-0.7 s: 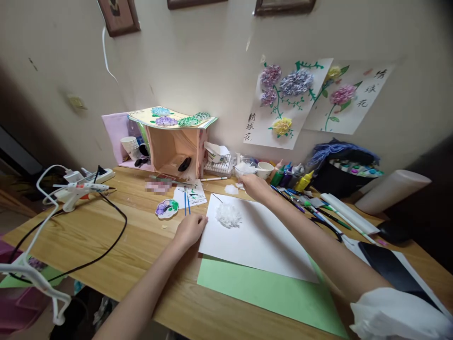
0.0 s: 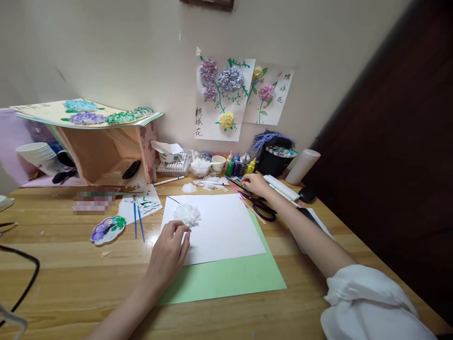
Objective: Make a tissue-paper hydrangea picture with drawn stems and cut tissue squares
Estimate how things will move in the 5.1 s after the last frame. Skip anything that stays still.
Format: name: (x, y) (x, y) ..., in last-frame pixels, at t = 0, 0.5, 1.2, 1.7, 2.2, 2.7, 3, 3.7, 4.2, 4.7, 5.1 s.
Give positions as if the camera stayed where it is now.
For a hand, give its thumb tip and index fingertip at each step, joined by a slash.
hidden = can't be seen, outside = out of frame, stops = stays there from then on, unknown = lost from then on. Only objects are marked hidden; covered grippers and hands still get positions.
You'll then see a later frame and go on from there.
white brush pen: (212, 182) (213, 183) (241, 242) (291, 223) (222, 212) (220, 210) (219, 211) (217, 227) (216, 227) (217, 227) (222, 226)
left hand: (188, 234)/(189, 232) (178, 232)/(180, 225) (224, 257)/(215, 262) (162, 243)/(158, 257) (168, 220)/(164, 228) (167, 221)/(164, 228) (169, 218)/(167, 226) stops
right hand: (242, 182)/(239, 183) (223, 183)/(224, 183) (224, 241)/(221, 244) (271, 211)/(268, 214) (218, 209)/(216, 208) (216, 212)/(214, 211) (217, 212)/(214, 209) (210, 228)/(208, 230) (210, 229)/(208, 230) (211, 230)/(209, 231) (214, 231)/(214, 234)

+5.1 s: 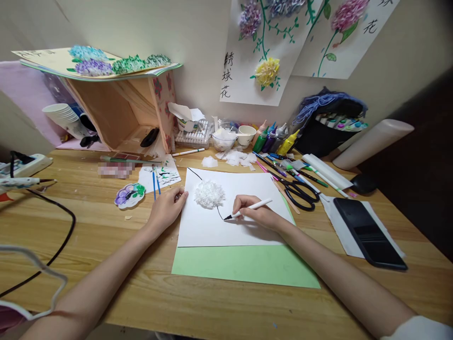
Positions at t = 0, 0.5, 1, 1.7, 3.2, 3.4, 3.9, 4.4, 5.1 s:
white paper sheet with tissue flower: (234, 207) (234, 207) (234, 207) (234, 207) (225, 210) stops
white brush pen: (248, 210) (250, 211) (256, 196) (246, 195) (267, 183) (253, 182) (249, 184) (275, 197) (289, 202)
left hand: (187, 193)/(186, 198) (187, 193)/(185, 199) (187, 193)/(185, 199) (187, 194)/(185, 200) (178, 193)/(174, 201) stops
right hand: (236, 212)/(236, 215) (241, 216)/(240, 219) (246, 194)/(244, 198) (239, 194)/(233, 193) (261, 180)/(256, 177) (247, 180)/(241, 178) (240, 185)/(240, 185) (263, 196)/(262, 196) (277, 198)/(271, 195)

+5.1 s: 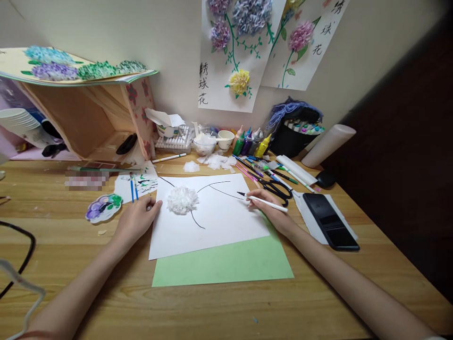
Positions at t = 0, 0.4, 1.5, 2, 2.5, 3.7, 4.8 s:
white paper sheet with tissue flower: (206, 212) (206, 212) (209, 202) stops
white brush pen: (263, 201) (255, 208) (238, 207) (240, 213) (239, 208) (241, 231) (215, 190)
small white pen cap: hidden hidden hidden (191, 217) (212, 209) (210, 232) (187, 222)
left hand: (161, 201)/(156, 209) (161, 201)/(157, 209) (154, 194)/(157, 186) (195, 216)/(199, 213) (213, 210)/(215, 202) (209, 227)/(204, 241) (187, 217)/(184, 232)
right hand: (253, 199)/(249, 196) (244, 205)/(242, 203) (228, 203)/(225, 202) (234, 206)/(227, 208) (238, 199)/(229, 208) (234, 225)/(227, 228) (213, 189)/(211, 188)

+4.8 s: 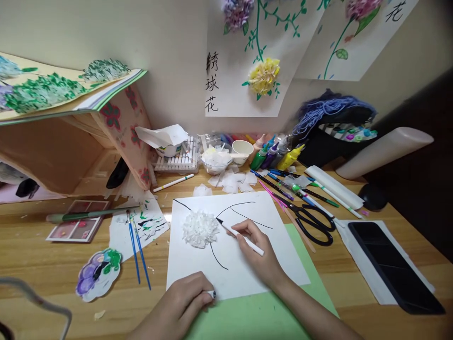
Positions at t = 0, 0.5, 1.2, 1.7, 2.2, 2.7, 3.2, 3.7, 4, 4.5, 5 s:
white brush pen: (240, 237) (239, 236) (242, 236) (245, 233) (244, 232) (246, 230) (250, 227) (251, 228) (253, 227) (260, 225) (261, 225)
small white pen cap: (211, 295) (211, 294) (210, 289) (210, 290) (210, 289) (210, 289) (209, 287) stops
right hand: (238, 234)/(234, 232) (239, 235)/(234, 232) (240, 237)/(235, 232) (243, 235)/(237, 229) (244, 234)/(238, 227) (247, 231)/(242, 225) (251, 229)/(245, 223) (250, 229)/(245, 223) (253, 228)/(249, 222) (258, 227)/(254, 221) (261, 227)/(257, 221)

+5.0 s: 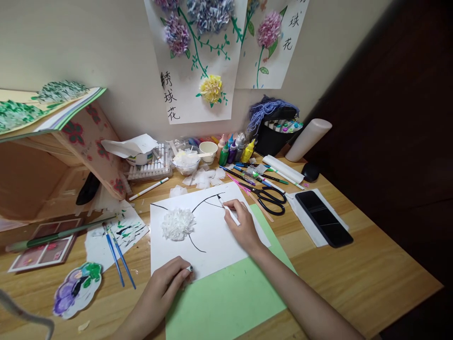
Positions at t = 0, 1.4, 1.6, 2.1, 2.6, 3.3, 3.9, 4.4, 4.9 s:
white paper sheet with tissue flower: (206, 230) (206, 230) (206, 230) (198, 242) stops
white brush pen: (229, 210) (240, 202) (249, 197) (236, 211) (216, 196) (216, 197) (220, 198) stops
right hand: (229, 211)/(225, 207) (239, 201)/(235, 195) (246, 193)/(241, 193) (227, 210)/(227, 213) (207, 192)/(216, 198) (208, 194)/(218, 199) (209, 194)/(220, 199) stops

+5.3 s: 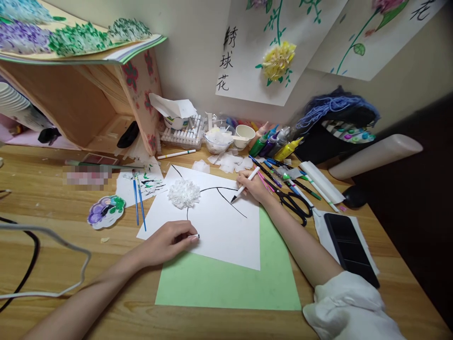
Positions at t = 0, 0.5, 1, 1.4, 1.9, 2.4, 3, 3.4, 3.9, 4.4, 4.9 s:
white brush pen: (245, 185) (252, 194) (252, 194) (251, 194) (253, 194) (256, 195) (258, 197) (260, 198) (260, 198) (258, 193) (270, 231)
small white pen cap: (196, 236) (197, 236) (197, 236) (197, 235) (196, 235) (197, 235) (197, 235) (197, 235) (197, 236) (197, 236) (191, 260)
left hand: (197, 238)/(195, 244) (198, 237)/(195, 243) (198, 237)/(195, 243) (198, 237)/(195, 243) (197, 237)/(195, 243) (198, 237)/(196, 243) (198, 237)/(195, 243) (198, 237)/(196, 243) (198, 237)/(196, 243) (198, 237)/(195, 243) (196, 265)/(189, 266)
right hand: (236, 176)/(245, 185) (245, 186)/(250, 196) (243, 188)/(249, 197) (242, 189)/(250, 198) (245, 187)/(251, 197) (247, 188)/(254, 198) (247, 190)/(257, 199) (248, 191)/(260, 200) (249, 192)/(260, 200) (252, 185)/(252, 194) (257, 226)/(254, 224)

